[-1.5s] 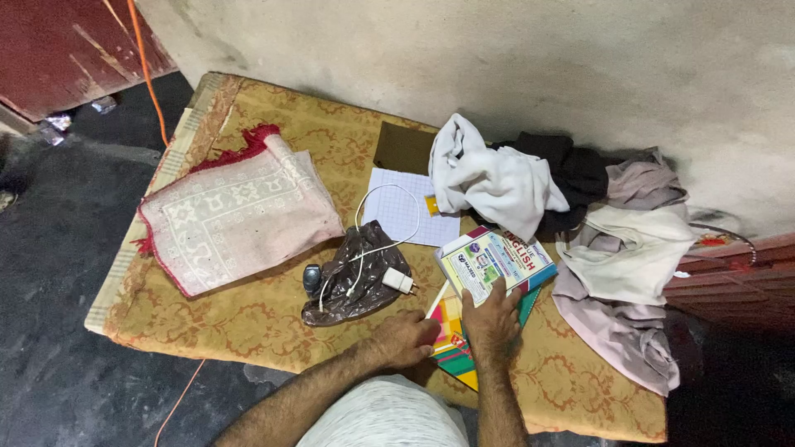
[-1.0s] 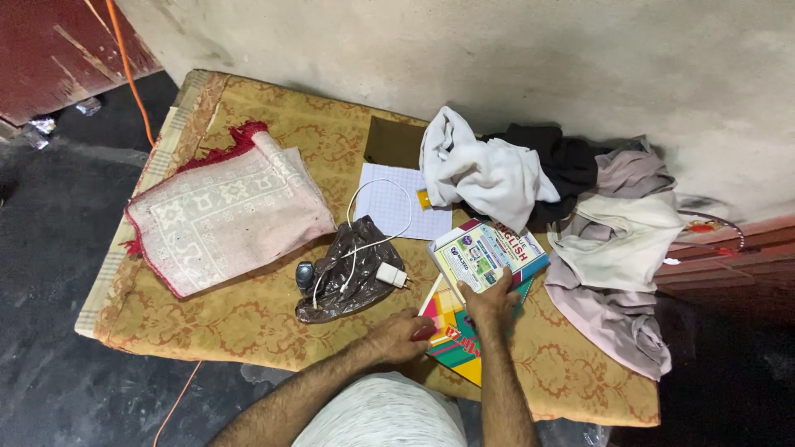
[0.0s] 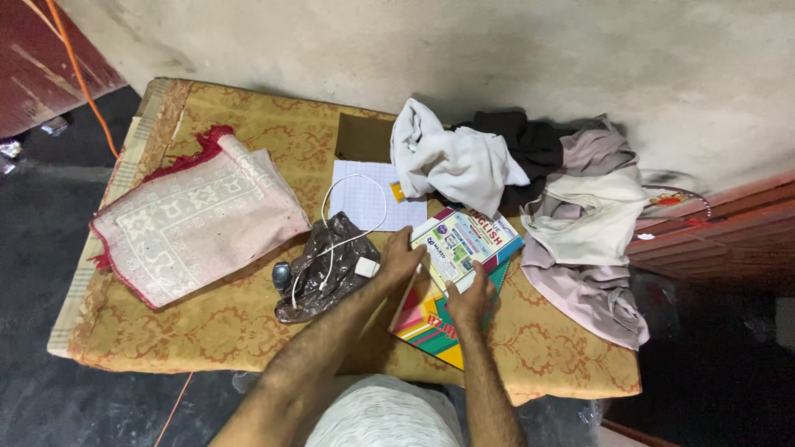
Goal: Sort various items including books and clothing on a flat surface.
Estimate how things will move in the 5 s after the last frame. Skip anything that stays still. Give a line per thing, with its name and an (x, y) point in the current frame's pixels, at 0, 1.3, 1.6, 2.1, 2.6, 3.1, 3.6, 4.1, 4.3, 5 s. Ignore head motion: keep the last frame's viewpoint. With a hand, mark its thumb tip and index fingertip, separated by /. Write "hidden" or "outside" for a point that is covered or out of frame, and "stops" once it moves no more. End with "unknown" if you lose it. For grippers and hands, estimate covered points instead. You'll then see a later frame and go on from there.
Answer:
Unique English textbook: (466, 247) (458, 266) (466, 273) (498, 293) (538, 305) (554, 315) (561, 321) (566, 320) (580, 312) (656, 286)
left hand: (424, 247)/(410, 228) (441, 286)/(442, 280) (448, 293)/(446, 281) (470, 307)/(467, 295) (514, 309)/(501, 294) (530, 320)/(523, 307) (547, 333)/(535, 301) (544, 336)/(538, 305) (550, 325)/(544, 305) (637, 296)/(624, 274)
right hand: (448, 286)/(477, 262) (472, 297)/(486, 282) (479, 292)/(503, 278) (521, 300)/(519, 289) (567, 308)/(555, 302) (579, 319)/(574, 315) (592, 331)/(588, 317) (612, 339)/(596, 329) (627, 324)/(615, 311) (683, 304)/(682, 287)

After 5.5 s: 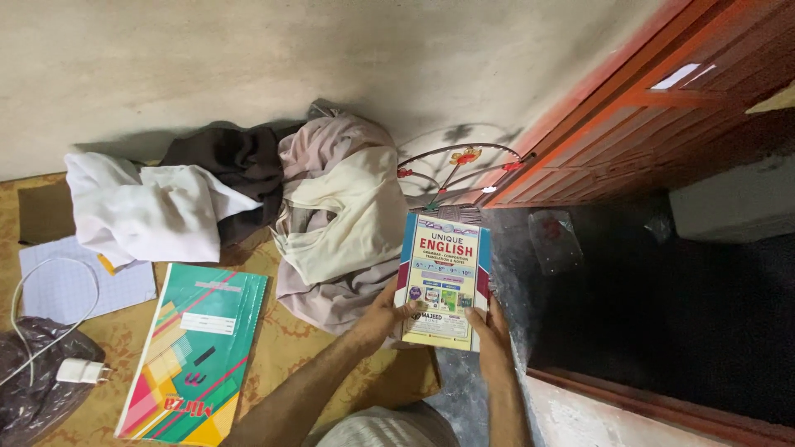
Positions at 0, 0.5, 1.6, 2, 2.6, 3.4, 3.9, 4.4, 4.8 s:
Unique English textbook: (443, 281) (463, 259) (477, 245) (462, 242) (452, 237) (455, 252) stops
cream garment: (345, 216) (345, 216) (345, 216) (345, 216) (345, 216) (345, 216) (353, 205) (361, 214) (371, 223)
left hand: (419, 301)/(416, 271) (442, 281)/(436, 254) (438, 280)/(433, 254) (437, 281)/(437, 258) (428, 284)/(423, 267) (395, 259)/(393, 226) (355, 238)/(356, 231) (399, 261)/(401, 251) (403, 261)/(403, 247)
right hand: (467, 311)/(477, 289) (484, 312)/(478, 292) (481, 290)/(478, 278) (463, 281)/(455, 274) (465, 267)/(461, 274) (464, 245)/(461, 240) (418, 247)/(419, 237) (384, 248)/(400, 210) (405, 257)/(403, 248)

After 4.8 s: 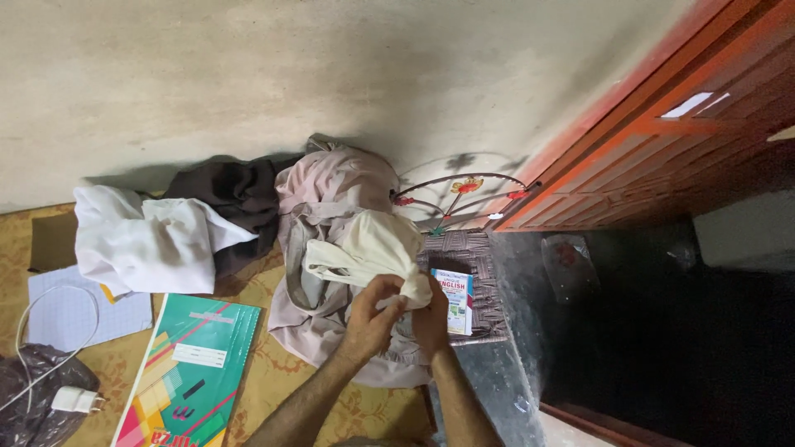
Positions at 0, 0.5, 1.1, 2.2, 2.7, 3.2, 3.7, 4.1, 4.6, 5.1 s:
cream garment: (373, 255) (414, 285) (442, 282) (490, 277) (475, 274) (467, 271) (450, 278) (447, 295) stops
pinkish-grey garment: (325, 267) (325, 267) (325, 267) (325, 267) (325, 267) (325, 267) (325, 267) (325, 267) (366, 266) (372, 270)
left hand: (402, 300)/(403, 284) (397, 281)/(391, 262) (425, 287)/(426, 279) (469, 297)/(465, 281) (460, 303)/(455, 289) (448, 305)/(440, 290) (432, 311)/(430, 292) (379, 282)/(376, 264) (340, 236)/(332, 218) (357, 244)/(354, 240)
right hand: (409, 289)/(407, 279) (433, 295)/(432, 277) (431, 305)/(442, 276) (473, 292)/(476, 283) (460, 291)/(465, 281) (465, 284)/(464, 282) (466, 280)/(464, 277) (457, 279)/(453, 276) (458, 276)/(455, 274) (444, 273)/(442, 267)

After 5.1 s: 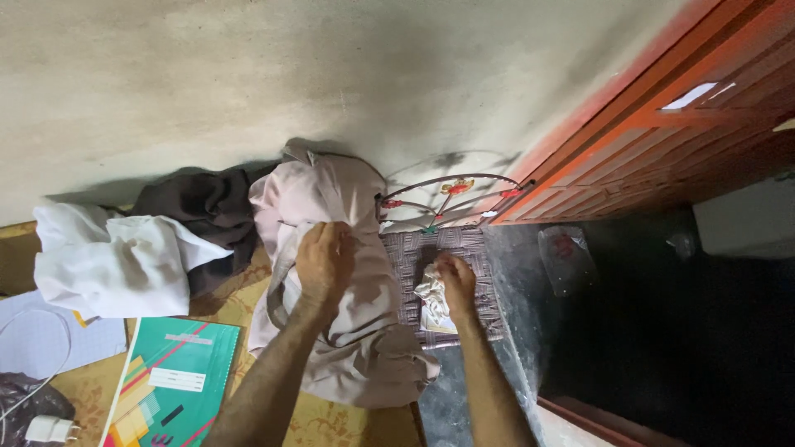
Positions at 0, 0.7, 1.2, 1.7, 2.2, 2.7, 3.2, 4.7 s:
pinkish-grey garment: (342, 273) (346, 269) (355, 284) (372, 295) (384, 297) (393, 297) (409, 291) (447, 273)
left hand: (349, 236)/(345, 232) (367, 287)/(361, 283) (406, 344)/(402, 328) (368, 312)/(334, 266) (414, 340)/(385, 282) (409, 330)/(401, 302) (411, 320)/(413, 302) (395, 351)/(399, 333)
right hand: (440, 262)/(439, 255) (366, 284)/(398, 232) (377, 310)/(410, 263) (410, 283)/(410, 271) (414, 298)/(403, 291) (442, 310)/(416, 285) (410, 322)/(447, 264) (477, 281)/(487, 261)

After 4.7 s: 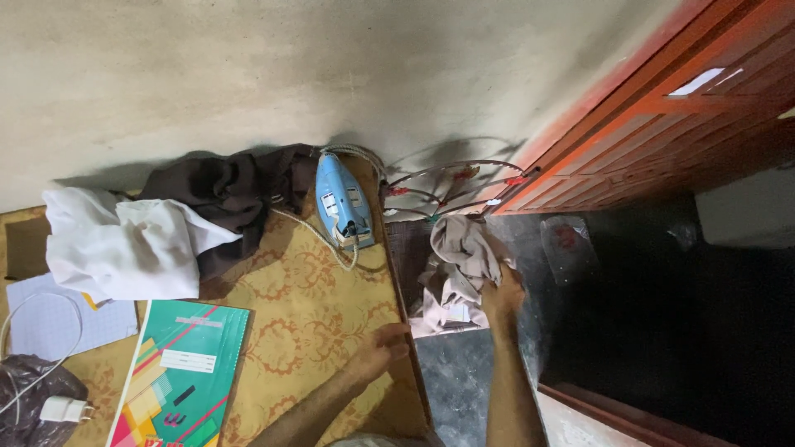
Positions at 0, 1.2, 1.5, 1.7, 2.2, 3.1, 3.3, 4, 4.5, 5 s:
pinkish-grey garment: (460, 271) (448, 291) (436, 289) stops
dark brown garment: (226, 196) (226, 196) (226, 196) (226, 196) (226, 196) (216, 176) (231, 176) (222, 215) (212, 210) (196, 221)
braided power cord of the iron: (319, 236) (319, 236) (319, 236) (319, 236) (319, 236) (207, 265) (212, 257) (169, 250) (201, 262) (197, 235)
left hand: (405, 348)/(409, 330) (410, 353)/(416, 334) (409, 351)/(416, 333) (410, 350)/(416, 334) (413, 346)/(418, 328) (297, 197)/(269, 158) (291, 207)/(279, 188) (233, 259)/(226, 258) (295, 206)/(269, 169) (242, 213)/(234, 199)
right hand: (488, 280)/(499, 260) (483, 275)/(487, 267) (486, 263)/(485, 260) (481, 260)/(481, 257) (458, 258)/(458, 253) (345, 267)/(348, 252) (353, 260)/(352, 250) (323, 268)/(322, 247) (323, 261)/(327, 239) (328, 235)/(320, 232)

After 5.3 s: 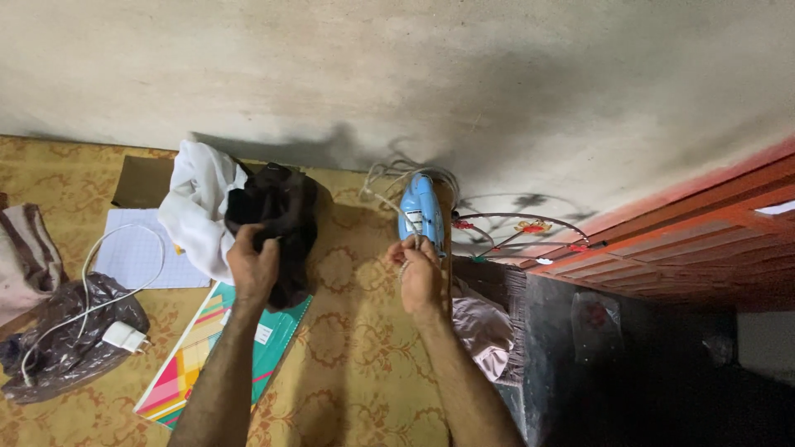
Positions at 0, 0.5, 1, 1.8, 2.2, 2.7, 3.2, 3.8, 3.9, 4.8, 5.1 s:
dark brown garment: (276, 223) (298, 220) (284, 220) stops
braided power cord of the iron: (397, 214) (383, 224) (423, 202) (413, 169) (410, 201) (419, 219) (343, 236) (344, 235) (365, 241) (367, 235) (334, 231)
left hand: (270, 239)/(264, 226) (347, 203)/(348, 191) (403, 204)/(414, 197) (367, 228)/(372, 201) (414, 254)/(407, 216) (420, 273)/(425, 258) (353, 246)/(358, 234) (351, 240)/(351, 231) (367, 247)/(365, 240) (373, 239)/(380, 231) (307, 219)/(311, 222)
right hand: (407, 249)/(405, 245) (387, 270)/(381, 264) (424, 244)/(443, 223) (466, 221)/(461, 223) (462, 223)/(452, 228) (457, 232)/(440, 229) (434, 312)/(435, 300) (446, 303)/(443, 302) (456, 297)/(451, 301) (442, 282)/(443, 279) (458, 301)/(457, 303)

